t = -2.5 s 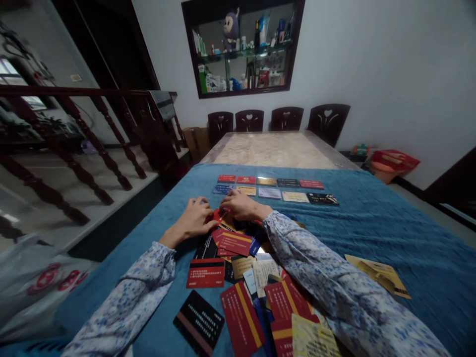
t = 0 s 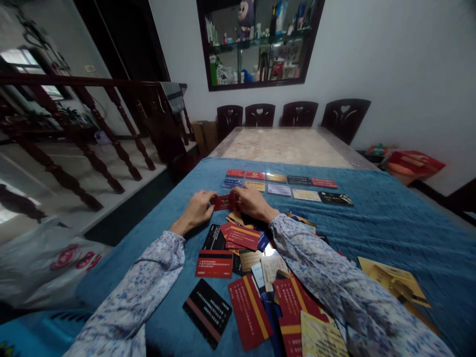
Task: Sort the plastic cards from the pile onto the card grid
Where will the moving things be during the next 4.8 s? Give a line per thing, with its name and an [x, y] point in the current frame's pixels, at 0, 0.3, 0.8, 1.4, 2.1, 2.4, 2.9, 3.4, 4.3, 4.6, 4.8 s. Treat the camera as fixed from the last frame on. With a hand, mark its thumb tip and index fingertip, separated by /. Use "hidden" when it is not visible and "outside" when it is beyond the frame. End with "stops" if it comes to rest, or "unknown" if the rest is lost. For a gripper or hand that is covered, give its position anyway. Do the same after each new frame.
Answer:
red card with gold emblem: [224, 201] [223, 202] [223, 201] [224, 199] [228, 198] [233, 194] [245, 185] [253, 175] stops
left hand: [212, 206]/[218, 199] [214, 209]/[218, 199] [216, 209]/[219, 195] [215, 207]/[219, 195] [219, 206]/[223, 195] [224, 202]/[227, 191] [236, 192]/[239, 184] [245, 180]/[246, 176] stops
right hand: [238, 202]/[231, 195] [238, 206]/[230, 195] [232, 206]/[230, 192] [235, 207]/[232, 192] [239, 206]/[237, 194] [244, 202]/[241, 190] [256, 193]/[254, 184] [262, 181]/[262, 177] stops

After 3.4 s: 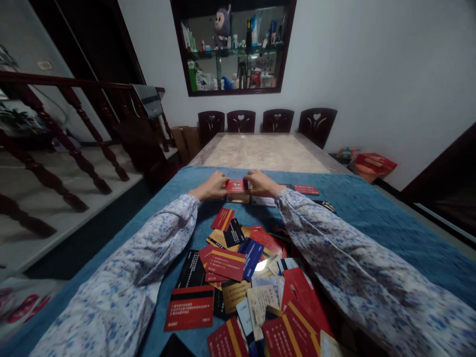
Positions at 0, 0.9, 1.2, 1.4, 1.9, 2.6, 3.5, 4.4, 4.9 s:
left hand: [228, 193]/[229, 188] [229, 188]/[230, 186] [228, 189]/[230, 188] [228, 189]/[231, 188] [228, 190]/[232, 187] [226, 189]/[232, 185] [219, 211]/[219, 210] [226, 228]/[218, 228] [221, 229]/[215, 228]
right hand: [246, 192]/[246, 188] [246, 190]/[246, 184] [246, 190]/[246, 186] [247, 191]/[246, 186] [247, 191]/[247, 187] [245, 191]/[246, 184] [235, 201]/[229, 200] [236, 216]/[227, 217] [230, 217]/[224, 217]

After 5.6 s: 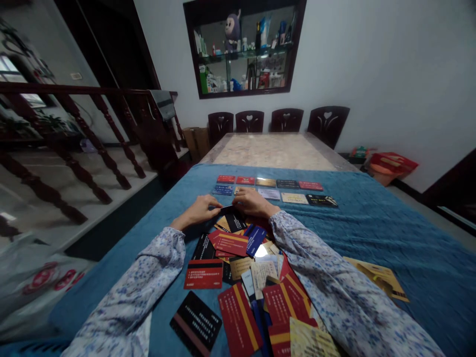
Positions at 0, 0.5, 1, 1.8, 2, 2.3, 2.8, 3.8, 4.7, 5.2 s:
red card with yellow stripe: [228, 209] [225, 204] [224, 204] [225, 203] [225, 203] [225, 202] [225, 202] [233, 200] [286, 192] [308, 184]
left hand: [219, 210]/[223, 211] [216, 203]/[222, 202] [213, 205]/[221, 199] [214, 209]/[222, 198] [215, 210]/[222, 196] [215, 211]/[221, 196] [217, 209]/[220, 199] [224, 208]/[226, 197] [275, 199]/[275, 191] [296, 191]/[293, 186]
right hand: [235, 205]/[232, 207] [235, 200]/[227, 197] [237, 204]/[227, 198] [236, 204]/[227, 196] [235, 207]/[227, 196] [235, 208]/[228, 195] [236, 208]/[230, 196] [244, 204]/[243, 200] [297, 199]/[295, 195] [318, 191]/[316, 188]

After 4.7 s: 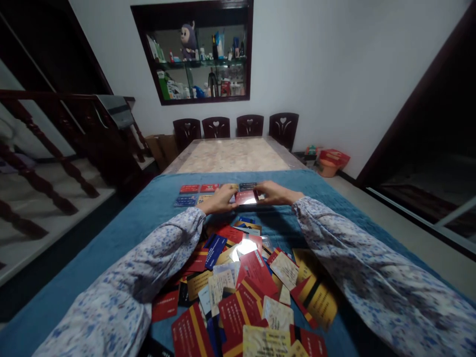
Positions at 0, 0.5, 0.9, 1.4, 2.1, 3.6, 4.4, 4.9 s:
red card with yellow stripe: [245, 197] [264, 187] [267, 182] [269, 183] [269, 184] hidden [266, 189] [266, 189]
left hand: [237, 206]/[238, 198] [256, 195]/[254, 190] [261, 188]/[259, 184] [261, 189]/[260, 186] [261, 189]/[261, 188] [211, 205]/[216, 202] [187, 234]/[204, 228] [185, 239]/[197, 230]
right hand: [257, 202]/[255, 199] [275, 192]/[273, 190] [276, 187]/[274, 183] [278, 189]/[275, 186] [278, 189]/[273, 187] [252, 191]/[250, 194] [211, 221]/[209, 223] [201, 235]/[204, 231]

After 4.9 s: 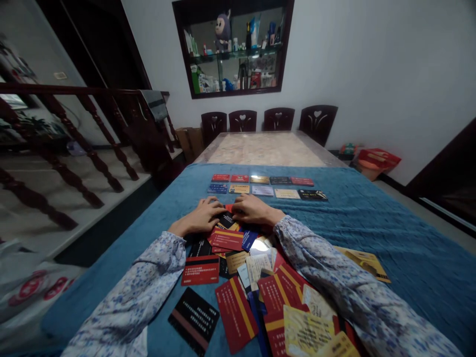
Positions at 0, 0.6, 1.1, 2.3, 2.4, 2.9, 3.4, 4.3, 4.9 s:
black card with white text: [226, 219] [224, 219] [224, 219] [225, 205] [225, 205] [225, 204] [225, 202] [229, 204] [249, 199]
left hand: [218, 220]/[228, 214] [217, 221]/[225, 215] [217, 223]/[225, 215] [213, 209]/[222, 202] [214, 210]/[221, 199] [214, 211]/[218, 199] [214, 211]/[218, 195] [220, 212]/[224, 200] [238, 206]/[242, 197]
right hand: [233, 218]/[235, 215] [229, 227]/[232, 219] [227, 231]/[229, 220] [237, 209]/[230, 200] [238, 209]/[231, 199] [239, 210]/[230, 198] [235, 211]/[229, 195] [239, 211]/[235, 199] [258, 207]/[254, 195]

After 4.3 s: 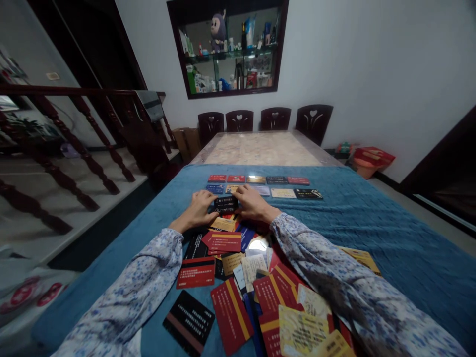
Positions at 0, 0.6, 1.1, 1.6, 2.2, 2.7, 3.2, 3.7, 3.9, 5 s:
black card with white text: [225, 204] [246, 199] [262, 189] [276, 178] [279, 175] [278, 176] [278, 177] stops
left hand: [216, 213]/[220, 200] [234, 207]/[238, 197] [252, 198]/[254, 190] [264, 187]/[265, 181] [269, 182]/[268, 177] [269, 182]/[268, 178] [268, 183]/[269, 179] [267, 182]/[268, 180] [267, 183]/[269, 180] [241, 193]/[244, 189]
right hand: [236, 212]/[231, 199] [254, 207]/[250, 195] [272, 198]/[267, 187] [283, 187]/[280, 178] [284, 182]/[282, 174] [284, 184]/[280, 176] [284, 184]/[279, 177] [284, 185]/[282, 181] [284, 184]/[282, 181] [277, 185]/[272, 182]

